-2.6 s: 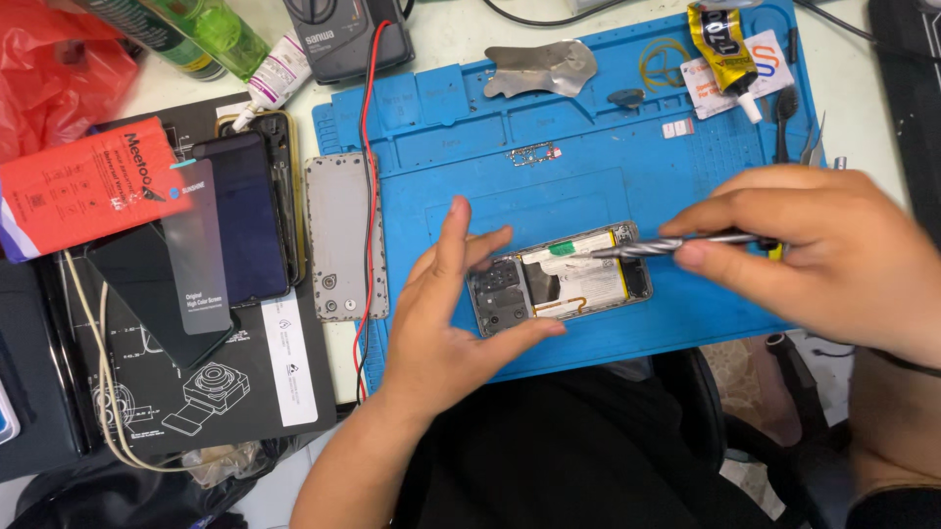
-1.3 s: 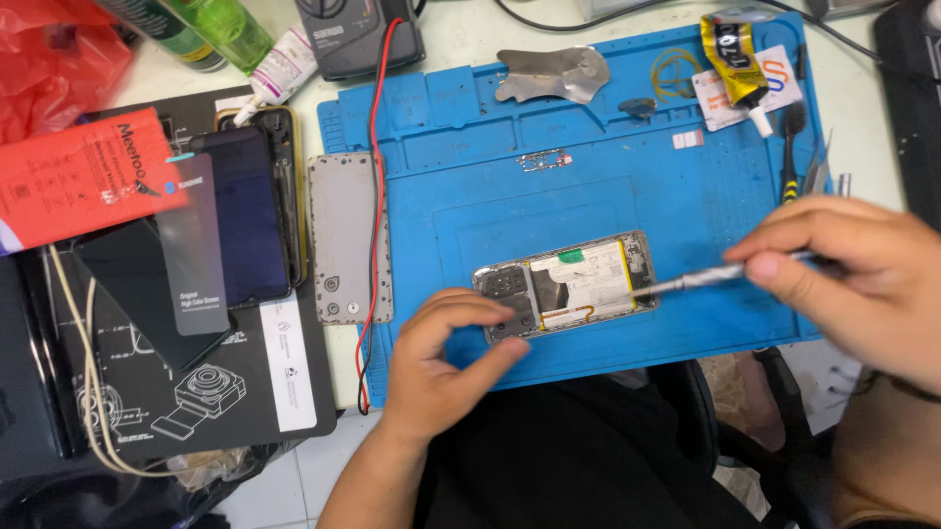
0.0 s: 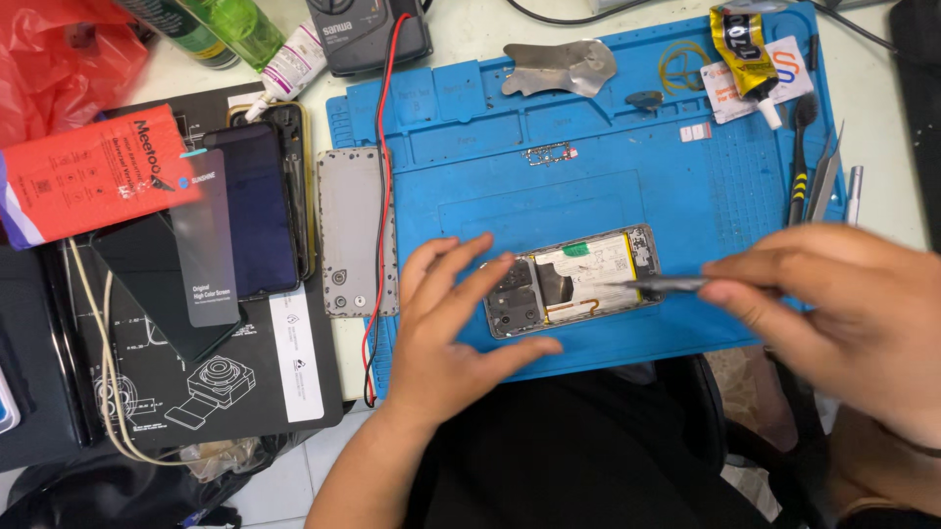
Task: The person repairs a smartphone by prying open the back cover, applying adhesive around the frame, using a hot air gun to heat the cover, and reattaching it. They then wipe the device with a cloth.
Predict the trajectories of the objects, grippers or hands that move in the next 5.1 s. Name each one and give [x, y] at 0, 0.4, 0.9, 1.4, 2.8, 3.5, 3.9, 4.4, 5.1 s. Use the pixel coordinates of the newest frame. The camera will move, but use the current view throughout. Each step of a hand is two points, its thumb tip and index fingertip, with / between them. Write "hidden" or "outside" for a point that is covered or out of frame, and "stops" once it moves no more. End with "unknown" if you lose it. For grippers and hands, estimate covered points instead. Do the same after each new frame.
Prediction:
silver precision screwdriver: [685, 285] [694, 230] [683, 224] [699, 214] [664, 226] [674, 223] [665, 226] [690, 219] [729, 241]
left hand: [542, 344]/[505, 270] [488, 302]/[459, 250] [494, 302]/[466, 253] [525, 355]/[475, 248] [530, 344]/[453, 236] [527, 346]/[450, 238] [527, 345]/[452, 236] [528, 346]/[455, 235] [516, 338]/[450, 238]
right hand: [707, 297]/[713, 274] [719, 233]/[736, 215] [696, 236]/[706, 213] [691, 232]/[718, 199] [698, 235]/[746, 205] [698, 236]/[725, 208] [698, 233]/[741, 210] [699, 230]/[737, 208] [737, 261]/[751, 244]

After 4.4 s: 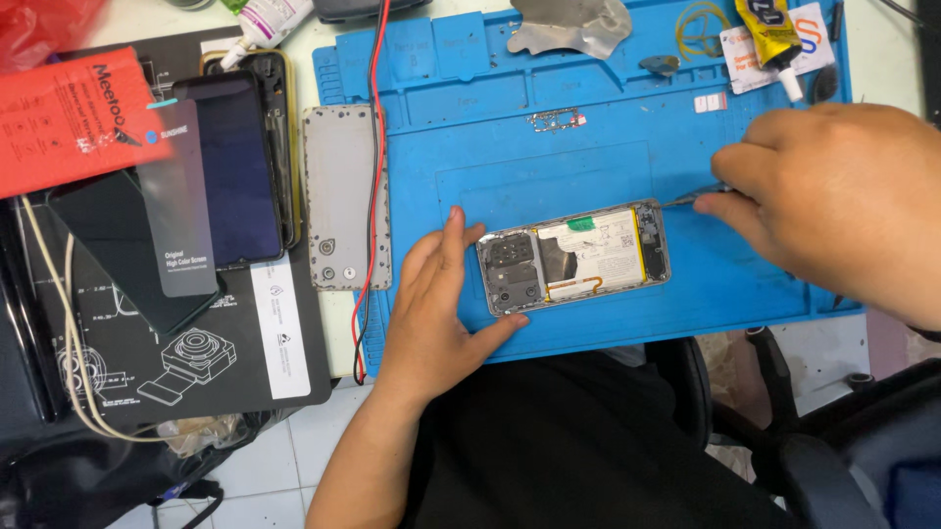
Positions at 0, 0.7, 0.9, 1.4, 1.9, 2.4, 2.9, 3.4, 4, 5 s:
silver precision screwdriver: [706, 193] [738, 219] [698, 199] [694, 215] stops
left hand: [523, 324]/[451, 205] [511, 315]/[446, 209] [512, 315]/[444, 208] [517, 314]/[453, 210] [524, 317]/[458, 210] [519, 316]/[452, 210] [509, 316]/[442, 216] [505, 307]/[442, 214] [499, 297]/[426, 202] [500, 307]/[481, 301]
right hand: [705, 207]/[746, 185] [739, 241]/[754, 224] [688, 257]/[700, 226] [607, 279]/[598, 231] [567, 307]/[547, 231] [618, 300]/[611, 220] [630, 287]/[625, 219] [589, 300]/[572, 215] [601, 305]/[572, 228] [593, 241]/[584, 179]

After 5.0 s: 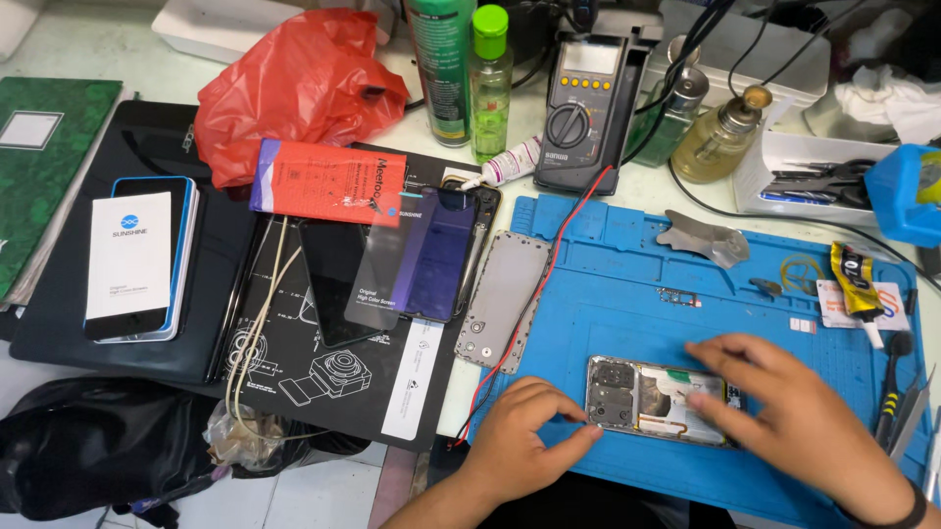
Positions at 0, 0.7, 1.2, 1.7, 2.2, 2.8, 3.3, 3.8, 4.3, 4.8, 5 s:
white and purple glue tube: [510, 163] [471, 178] [550, 400] [772, 518] [722, 512] outside outside outside outside [869, 429] [838, 386]
small white glue cap with pin: [469, 185] [453, 177] [520, 398] [628, 500] [626, 522] [624, 518] outside outside [554, 493] [498, 425] [502, 415]
left hand: [593, 434]/[577, 422] [592, 433]/[575, 419] [545, 415]/[536, 380] [637, 520]/[640, 499] outside/[653, 521] outside/[638, 524] outside outside [539, 494]/outside [488, 429]/[508, 432] [495, 419]/[512, 422]
right hand: [686, 407]/[688, 352] [493, 164]/[486, 162] [599, 432]/[563, 390] outside/[782, 443] outside/[770, 464] outside/[711, 525] outside outside outside [885, 434]/[862, 426] [888, 370]/[831, 371]

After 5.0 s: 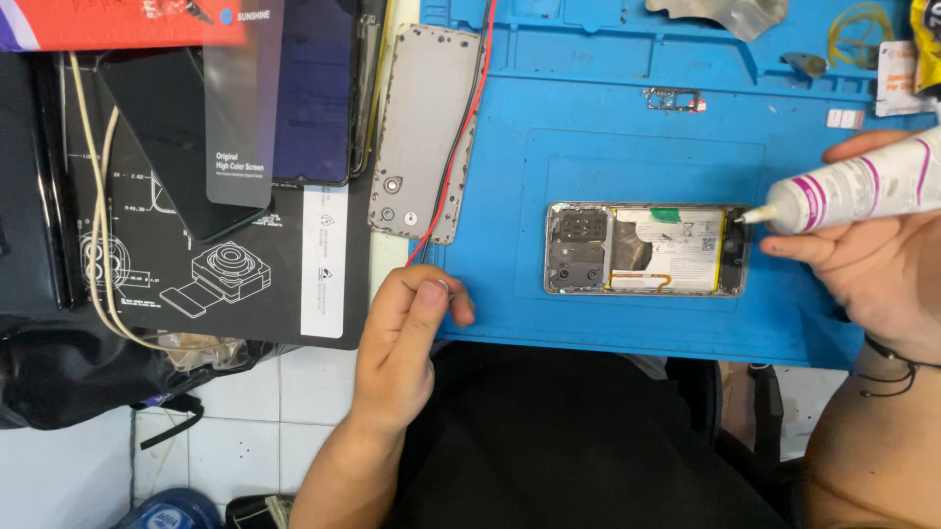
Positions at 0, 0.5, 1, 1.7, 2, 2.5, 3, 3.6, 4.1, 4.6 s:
white and purple glue tube: [856, 190] [644, 210] [626, 229] [630, 233] [631, 231] [629, 238] [628, 241] [628, 230] [625, 221] [617, 211]
small white glue cap with pin: [441, 285] [453, 277] [462, 284] [469, 287] [472, 288] [473, 288] [475, 289] [483, 293] hidden hidden
left hand: [431, 292]/[456, 291] [474, 276]/[478, 273] [486, 285]/[478, 277] [493, 291]/[483, 279] [496, 291]/[485, 280] [499, 293]/[486, 281] [504, 292]/[488, 280] [515, 296]/[489, 280] [497, 280]/[492, 217] [596, 247]/[571, 228]
right hand: [930, 160]/[850, 172] [641, 222]/[621, 207] [618, 235]/[605, 223] [622, 235]/[614, 225] [625, 233]/[614, 222] [619, 234]/[613, 223] [612, 235]/[611, 223] [613, 220]/[613, 213] [609, 213]/[610, 205] [590, 216]/[600, 210]

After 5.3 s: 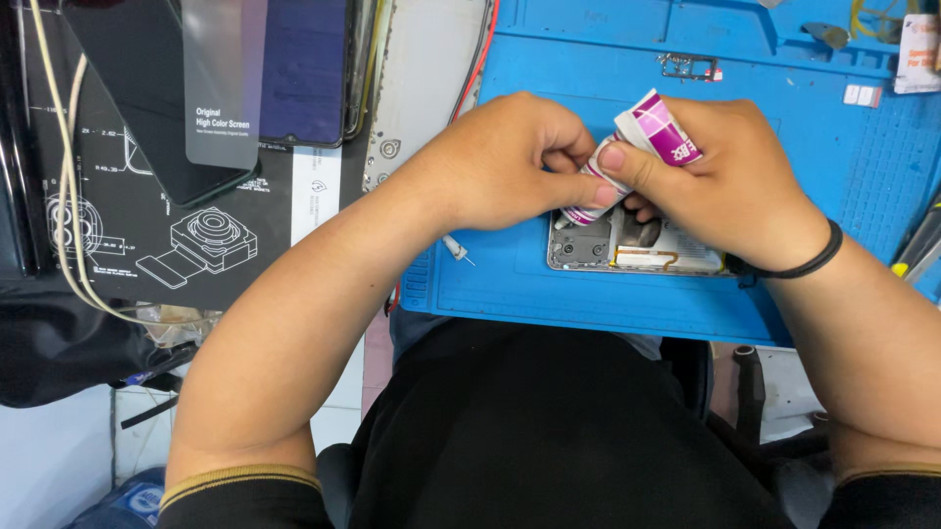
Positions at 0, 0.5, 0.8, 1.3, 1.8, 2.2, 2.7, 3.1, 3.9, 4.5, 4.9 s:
white and purple glue tube: [625, 159] [622, 166] [623, 157] [624, 148] [630, 127] [630, 116] [633, 104] [649, 106] [685, 113] [707, 116] [730, 118]
left hand: [612, 202]/[585, 184] [609, 206]/[575, 187] [607, 194]/[576, 175] [606, 181]/[573, 166] [613, 161]/[584, 146] [613, 145]/[587, 134] [616, 134]/[593, 121] [632, 136]/[612, 123] [663, 142]/[642, 131] [688, 147]/[662, 133] [709, 148]/[685, 135]
right hand: [609, 158]/[617, 166] [602, 168]/[615, 173] [602, 157]/[616, 162] [600, 143]/[622, 147] [604, 123]/[629, 122] [603, 112]/[629, 108] [601, 103]/[633, 91] [622, 105]/[653, 101] [655, 112]/[682, 105] [677, 117]/[711, 111] [699, 114]/[726, 104]

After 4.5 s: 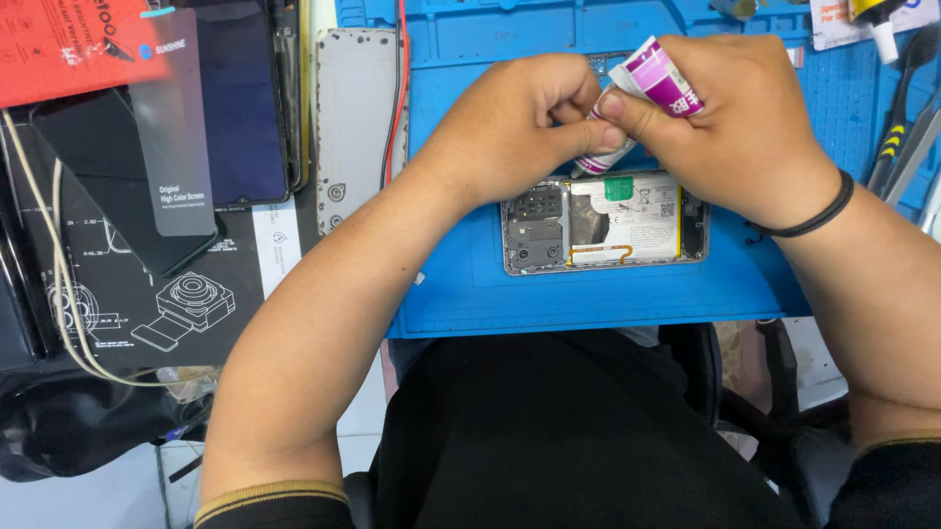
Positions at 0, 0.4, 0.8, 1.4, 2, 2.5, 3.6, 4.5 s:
white and purple glue tube: [634, 106] [656, 104] [679, 102] [713, 108] [740, 109] [768, 109] [782, 156] [776, 198]
left hand: [621, 138]/[596, 129] [642, 135]/[619, 127] [659, 135]/[626, 128] [693, 137]/[661, 130] [721, 139]/[686, 128] [746, 141]/[710, 128] [764, 182]/[725, 170] [762, 227]/[732, 213]
right hand: [605, 112]/[638, 100] [625, 105]/[649, 91] [649, 105]/[678, 96] [686, 103]/[713, 98] [708, 109]/[745, 109] [730, 106]/[770, 106] [743, 155]/[780, 145] [740, 200]/[778, 194]

